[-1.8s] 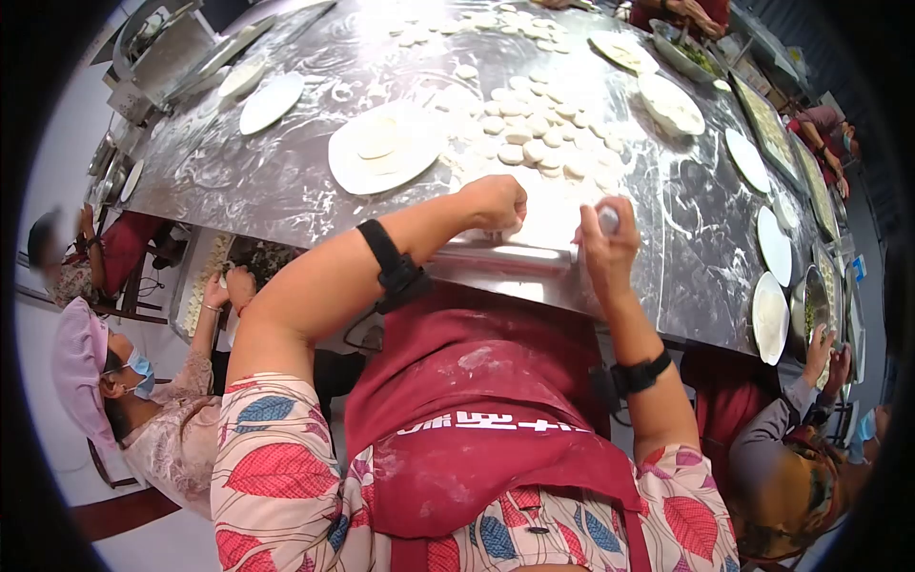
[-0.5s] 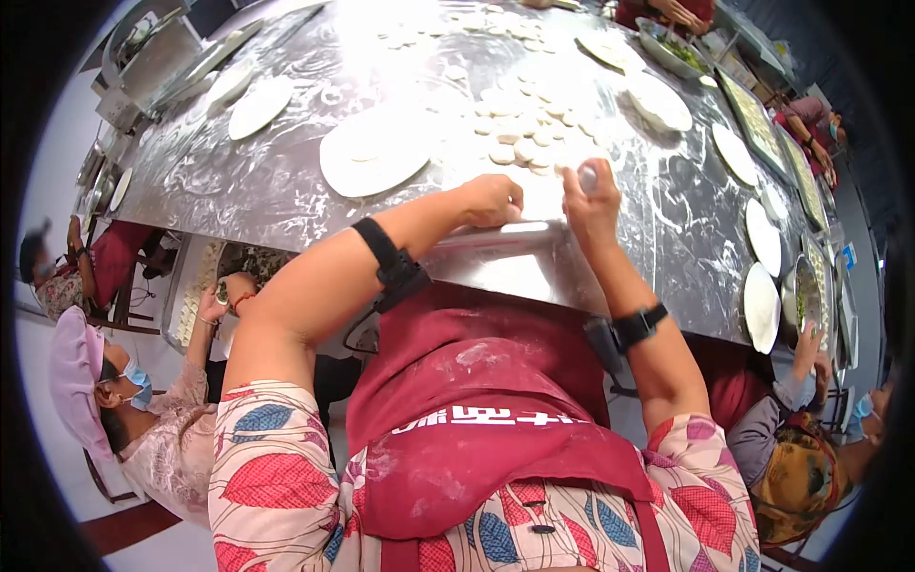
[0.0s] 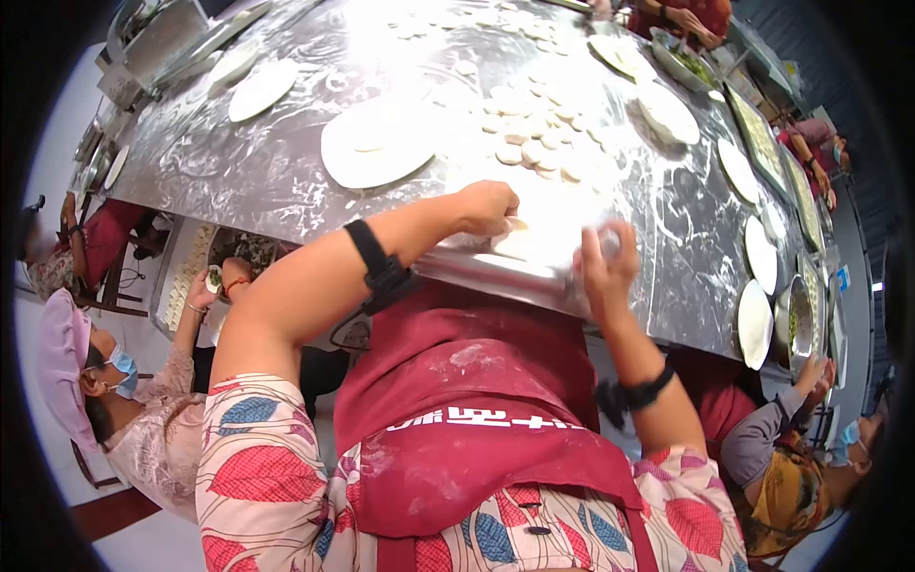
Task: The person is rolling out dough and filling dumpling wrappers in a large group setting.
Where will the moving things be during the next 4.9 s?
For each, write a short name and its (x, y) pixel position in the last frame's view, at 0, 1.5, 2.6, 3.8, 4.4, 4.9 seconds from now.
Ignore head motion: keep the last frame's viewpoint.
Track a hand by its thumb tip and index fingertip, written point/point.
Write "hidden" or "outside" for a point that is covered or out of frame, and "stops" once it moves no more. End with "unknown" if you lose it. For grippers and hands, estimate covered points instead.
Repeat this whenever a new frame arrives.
steel rolling pin with handle: (497, 275) (504, 249) (491, 274) (511, 245) (501, 278) (498, 270)
round dough wrapper: (518, 239) (523, 232) (374, 135) stops
round dough wrapper: hidden hidden (557, 141) (547, 236) (524, 245) (531, 249)
left hand: (507, 228)/(504, 222) (523, 234)/(517, 228) (523, 147)/(525, 138) (524, 233)/(523, 224) (513, 232)/(514, 225) (512, 234)/(512, 228)
right hand: (584, 226)/(598, 227) (584, 202)/(597, 202) (586, 256)/(598, 255) (581, 198)/(595, 199) (585, 233)/(600, 233) (584, 221)/(599, 218)

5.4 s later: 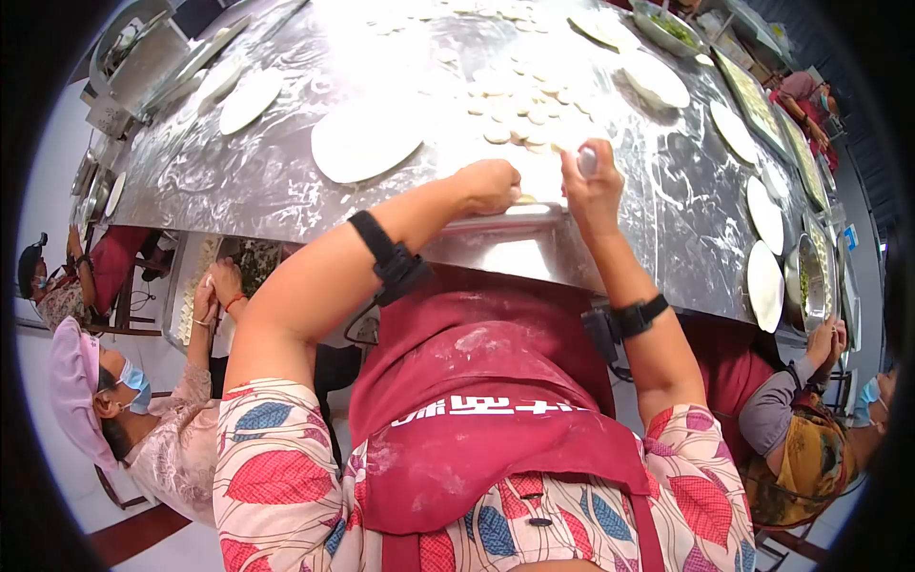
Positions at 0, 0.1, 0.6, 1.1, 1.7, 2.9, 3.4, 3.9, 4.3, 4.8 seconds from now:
steel rolling pin with handle: (500, 219) (503, 225) (499, 251) (498, 249) (503, 216) (473, 250) (485, 251) (484, 251) (496, 256) (492, 255)
round dough wrapper: (523, 200) (526, 206) (522, 217) (524, 217) (530, 201) (342, 135) stops
round dough wrapper: hidden hidden hidden hidden hidden hidden hidden (474, 140) (506, 211) (505, 225)
left hand: (514, 201)/(512, 198) (517, 201)/(513, 198) (525, 206)/(510, 204) (514, 210)/(515, 207) (524, 201)/(522, 198) (404, 106)/(405, 102) (471, 132)/(474, 117) (469, 139)/(470, 127) (516, 211)/(509, 205) (507, 215)/(505, 208)
right hand: (570, 168)/(584, 163) (572, 178)/(587, 174) (576, 198)/(593, 194) (575, 200)/(593, 197) (568, 161)/(585, 156) (576, 217)/(593, 213) (581, 218)/(596, 216) (579, 215)/(594, 213) (582, 216)/(593, 211) (582, 205)/(592, 201)

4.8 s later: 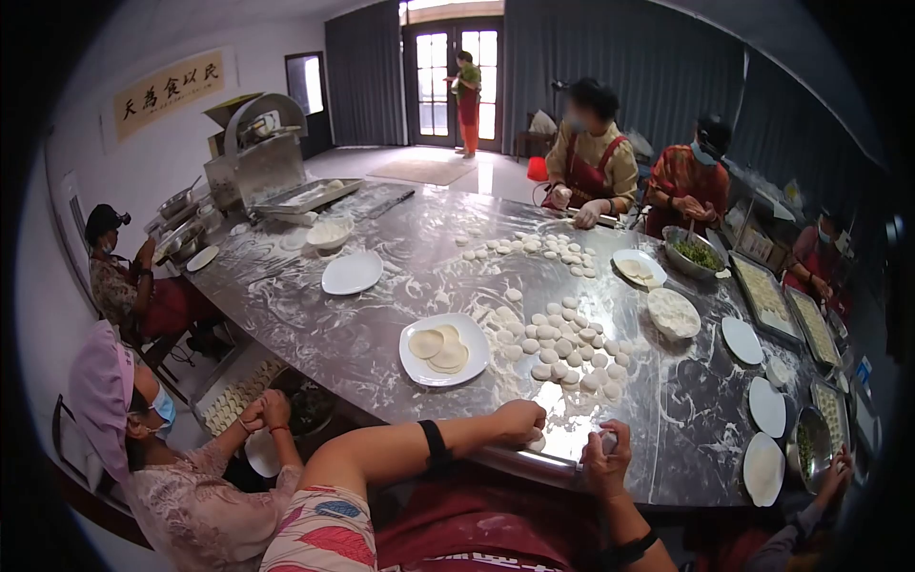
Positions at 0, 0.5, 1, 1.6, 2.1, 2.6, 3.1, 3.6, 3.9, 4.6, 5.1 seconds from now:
steel rolling pin with handle: (522, 462) (521, 460) (524, 451) (528, 459) (522, 463) (524, 465) (530, 463) (534, 444) (527, 465) (533, 433) (509, 459)
round dough wrapper: (535, 442) (536, 439) (537, 433) (544, 437) (538, 441) (541, 442) (546, 435) (549, 431) (543, 439) (537, 440) (508, 388)
left hand: (538, 435)/(538, 430) (534, 433)/(534, 429) (541, 436)/(537, 429) (545, 436)/(543, 430) (537, 436)/(536, 432) (537, 437)/(536, 431) (539, 437)/(540, 430) (544, 430)/(543, 427) (543, 430)/(544, 425) (546, 427)/(540, 420) (504, 374)/(505, 367)
right hand: (594, 431)/(602, 428) (592, 421)/(604, 417) (592, 411)/(602, 408) (593, 423)/(604, 419) (591, 438)/(603, 434) (592, 434)/(603, 430) (595, 423)/(604, 415) (590, 408)/(604, 404) (591, 436)/(604, 430) (590, 394)/(603, 388) (591, 438)/(603, 433)

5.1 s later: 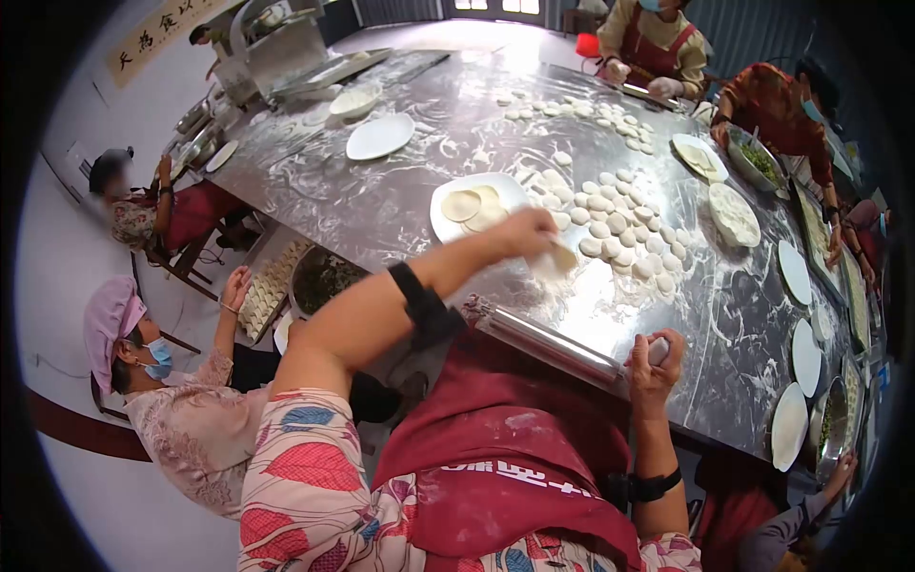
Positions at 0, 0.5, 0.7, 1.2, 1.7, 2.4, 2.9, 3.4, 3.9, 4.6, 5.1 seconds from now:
steel rolling pin with handle: (548, 347) (559, 350) (557, 347) (575, 361) (572, 353) (577, 340) (579, 351) (567, 355) (566, 353) (576, 330) (577, 330)
round dough wrapper: (553, 262) (508, 209) stops
round dough wrapper: hidden (594, 246) (608, 254) (592, 321) (586, 320) (597, 310) (597, 316) (573, 328) (580, 327) (594, 311) (597, 307)
left hand: (549, 244)/(551, 237) (598, 240)/(604, 228) (609, 248)/(616, 243) (590, 328)/(595, 315) (586, 321)/(587, 313) (582, 324)/(585, 319) (583, 320)/(586, 318) (583, 322)/(579, 314) (579, 319)/(578, 313) (590, 321)/(586, 312) (588, 315)/(590, 310)
right hand: (641, 338)/(656, 334) (640, 336)/(656, 331) (638, 336)/(654, 331) (642, 337)/(654, 331) (647, 327)/(658, 323) (646, 309)/(658, 307) (647, 320)/(659, 318) (642, 329)/(653, 324) (641, 330)/(657, 326) (647, 293)/(658, 288) (648, 291)/(658, 290)

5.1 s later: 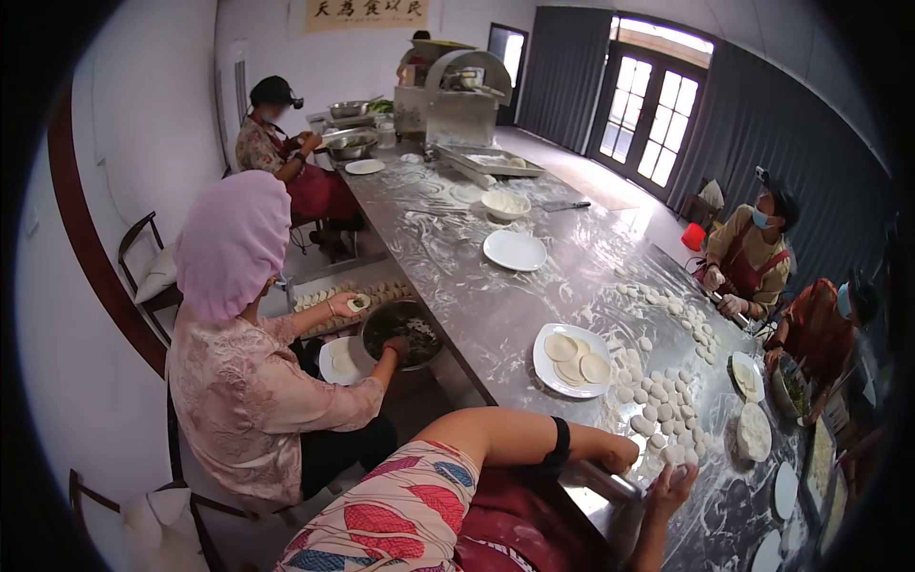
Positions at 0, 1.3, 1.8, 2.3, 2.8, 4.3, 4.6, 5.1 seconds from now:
round dough wrapper: (625, 469) (614, 467) (617, 473) (617, 471) (611, 474) (567, 372) stops
right hand: (670, 469)/(678, 470) (665, 474)/(674, 472) (667, 471)/(679, 473) (666, 469)/(677, 471) (654, 499)/(666, 500) (653, 502)/(663, 502) (664, 485)/(673, 487) (660, 487)/(671, 486)

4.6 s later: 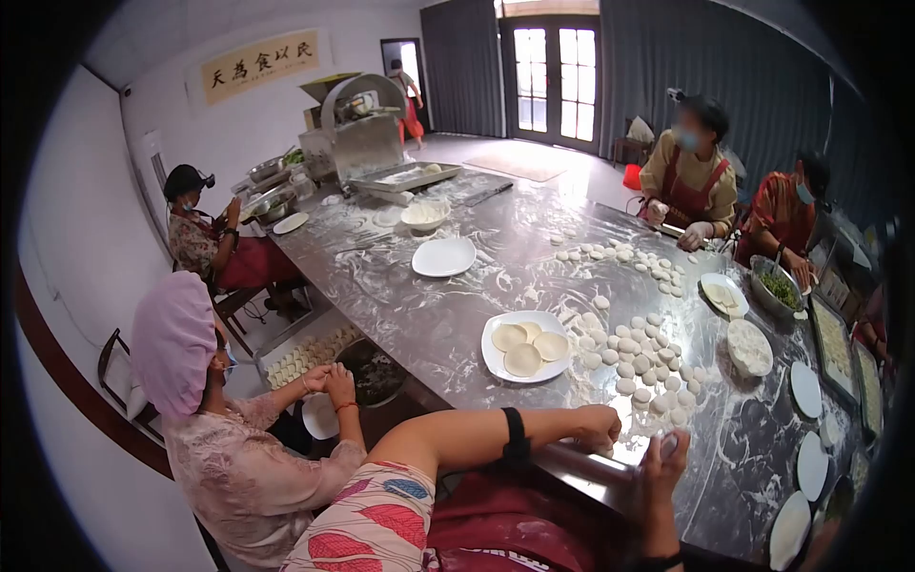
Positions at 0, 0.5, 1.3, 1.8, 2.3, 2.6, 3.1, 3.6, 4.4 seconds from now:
right hand: (657, 441)/(667, 440) (656, 443)/(668, 438) (657, 429)/(669, 424) (655, 438)/(669, 434) (651, 444)/(667, 440) (656, 422)/(672, 418) (658, 419)/(672, 416) (657, 419)/(670, 416) (653, 448)/(664, 446)

